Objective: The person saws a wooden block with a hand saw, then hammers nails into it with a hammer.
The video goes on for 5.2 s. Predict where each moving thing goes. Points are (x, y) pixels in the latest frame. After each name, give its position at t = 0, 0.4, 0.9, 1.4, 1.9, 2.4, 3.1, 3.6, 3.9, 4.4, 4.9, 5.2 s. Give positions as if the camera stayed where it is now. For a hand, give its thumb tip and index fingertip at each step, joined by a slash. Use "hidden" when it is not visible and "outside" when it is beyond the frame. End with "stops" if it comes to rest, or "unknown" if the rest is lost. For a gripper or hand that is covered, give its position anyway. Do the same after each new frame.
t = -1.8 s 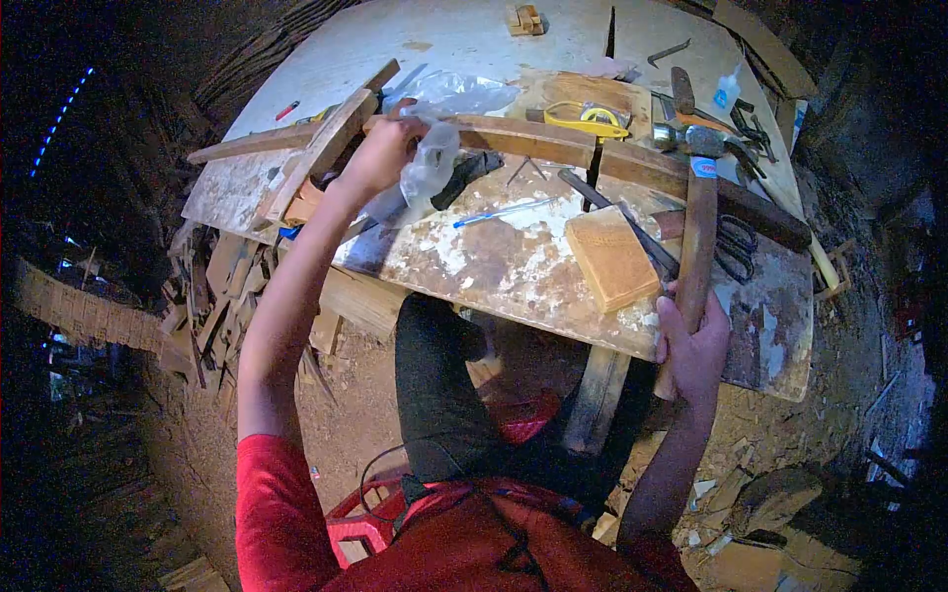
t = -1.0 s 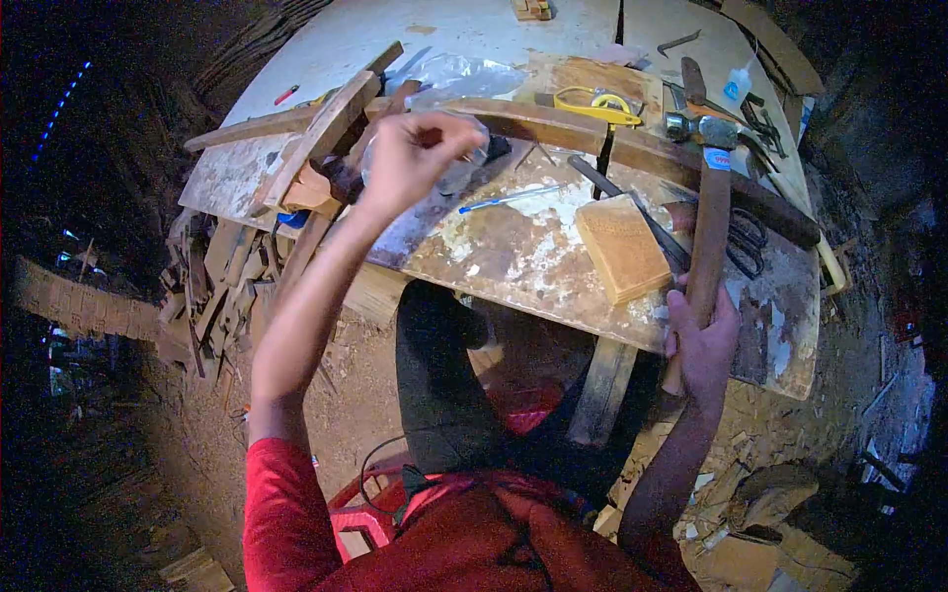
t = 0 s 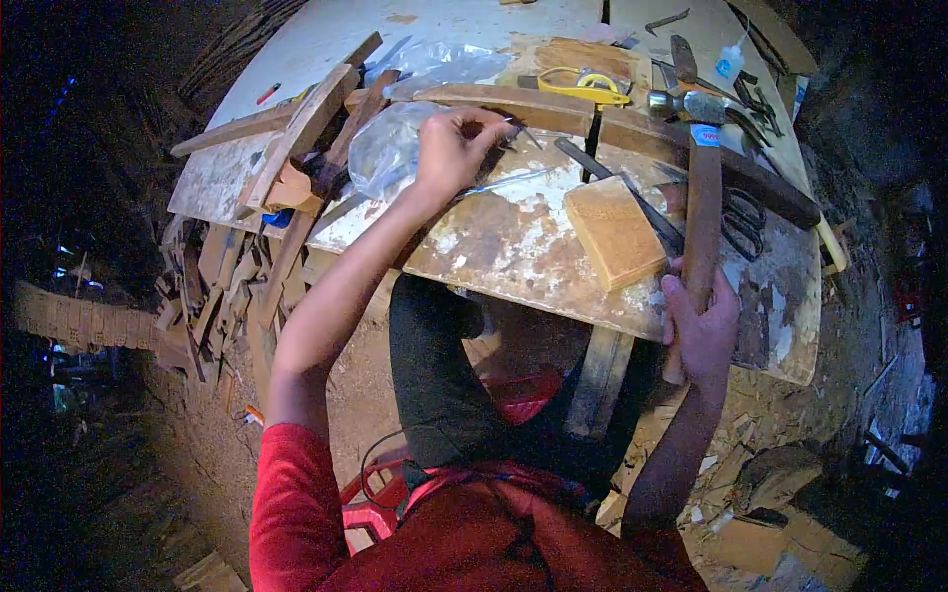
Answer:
flat light-brown wooden block: (615, 232) (615, 232) (615, 232) (615, 232) (615, 232) (615, 232) (615, 232) (615, 232) (615, 232) (623, 246) (622, 251) (597, 241)
small metal nail: hidden hidden hidden hidden hidden hidden hidden (511, 133) (505, 122) (620, 269) (621, 269) (598, 260)
left hand: (504, 127)/(496, 122) (510, 133)/(504, 129) (502, 136)/(503, 130) (498, 137)/(500, 128) (500, 152)/(501, 144) (507, 147)/(503, 137) (502, 136)/(490, 133) (503, 132)/(501, 129) (499, 122)/(503, 113) (610, 269)/(613, 263) (603, 266)/(622, 253) (573, 255)/(611, 222)

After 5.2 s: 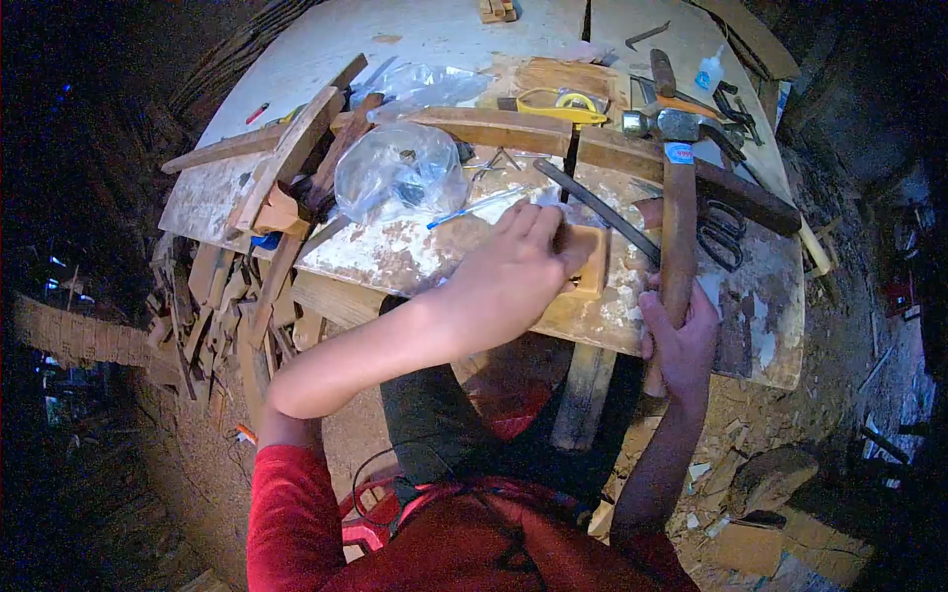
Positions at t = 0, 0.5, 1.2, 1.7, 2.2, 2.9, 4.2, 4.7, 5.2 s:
claw hammer with wooden handle: (678, 218) (690, 218) (712, 217) stops
flat light-brown wooden block: (575, 260) (525, 261) stops
small metal nail: (575, 280) (500, 250) (475, 249) (476, 237) (489, 239) (487, 254) (486, 216) (492, 237) (500, 242)
left hand: (550, 275)/(586, 242) (485, 257)/(475, 246) (465, 255)/(465, 242) (467, 241)/(467, 229) (477, 246)/(477, 238) (474, 260)/(481, 242) (480, 222)/(483, 216) (486, 241)/(483, 229) (489, 244)/(489, 232)
right hand: (646, 294)/(656, 285) (678, 287)/(665, 278) (695, 282)/(681, 271) stops

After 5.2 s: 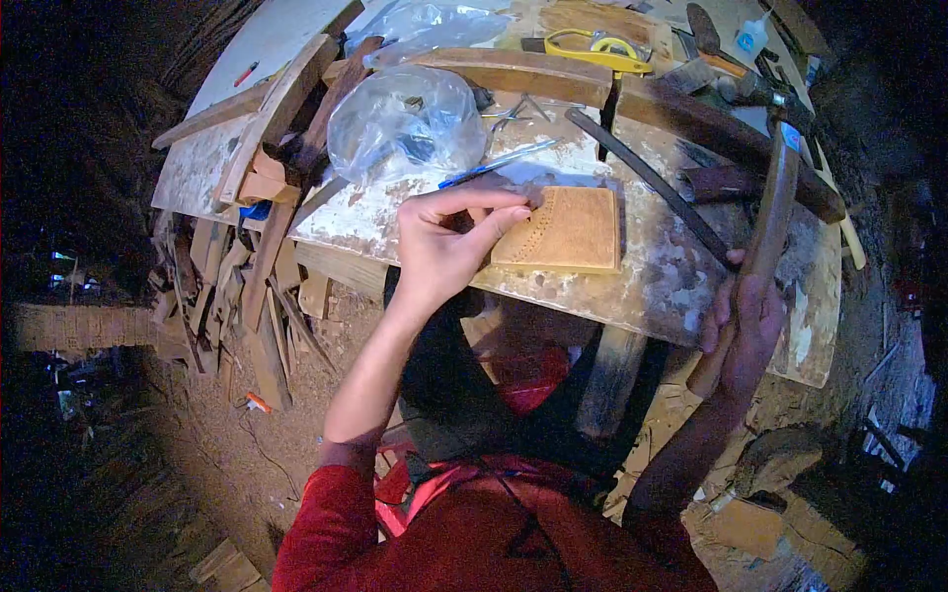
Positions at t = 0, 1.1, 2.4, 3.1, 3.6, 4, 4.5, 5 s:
claw hammer with wooden handle: (775, 206) (772, 202) (637, 282) (595, 295) (585, 296) (593, 300) (585, 295) (588, 311)
small metal nail: (532, 209) (530, 208) (516, 213) (509, 217) (505, 219) (510, 217) hidden hidden
left hand: (518, 212)/(518, 197) (514, 219)/(519, 207) (506, 224)/(500, 175) (501, 225)/(493, 169) (504, 225)/(493, 171) (504, 223)/(493, 168) (504, 226)/(489, 162) (499, 229)/(471, 142)
right hand: (754, 274)/(736, 255) (753, 273)/(736, 257) (623, 414)/(646, 354) (586, 418)/(616, 340) (570, 412)/(620, 344) (575, 421)/(615, 353) (570, 406)/(615, 344) (569, 428)/(604, 350)

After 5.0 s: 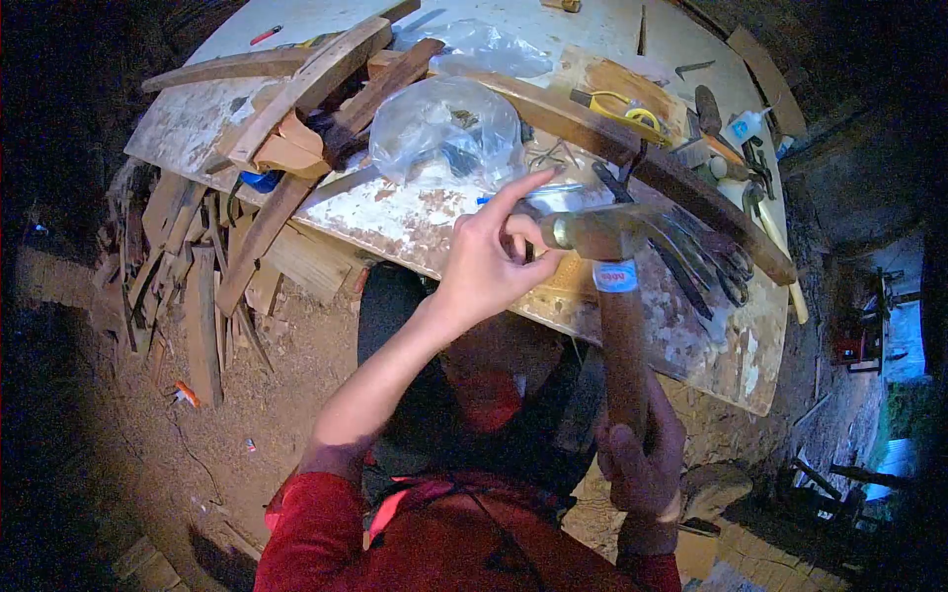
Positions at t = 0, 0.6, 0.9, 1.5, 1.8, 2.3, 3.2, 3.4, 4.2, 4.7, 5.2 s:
claw hammer with wooden handle: (624, 334) (629, 321) (643, 317) (651, 320) (626, 315) (651, 323) (624, 319) (660, 335) (657, 328) (643, 326) (628, 322)
left hand: (551, 256)/(549, 176) (554, 253)/(550, 180) (558, 253)/(555, 185) (557, 253)/(553, 187) stops
right hand: (617, 425)/(622, 368) (622, 409)/(636, 362) (635, 404)/(644, 358) (639, 415)/(650, 364) (620, 407)/(643, 360) (625, 421)/(651, 360) (624, 413)/(644, 363) (630, 424)/(653, 370) (632, 422)/(652, 364) (634, 422)/(653, 365) (626, 412)/(643, 366)

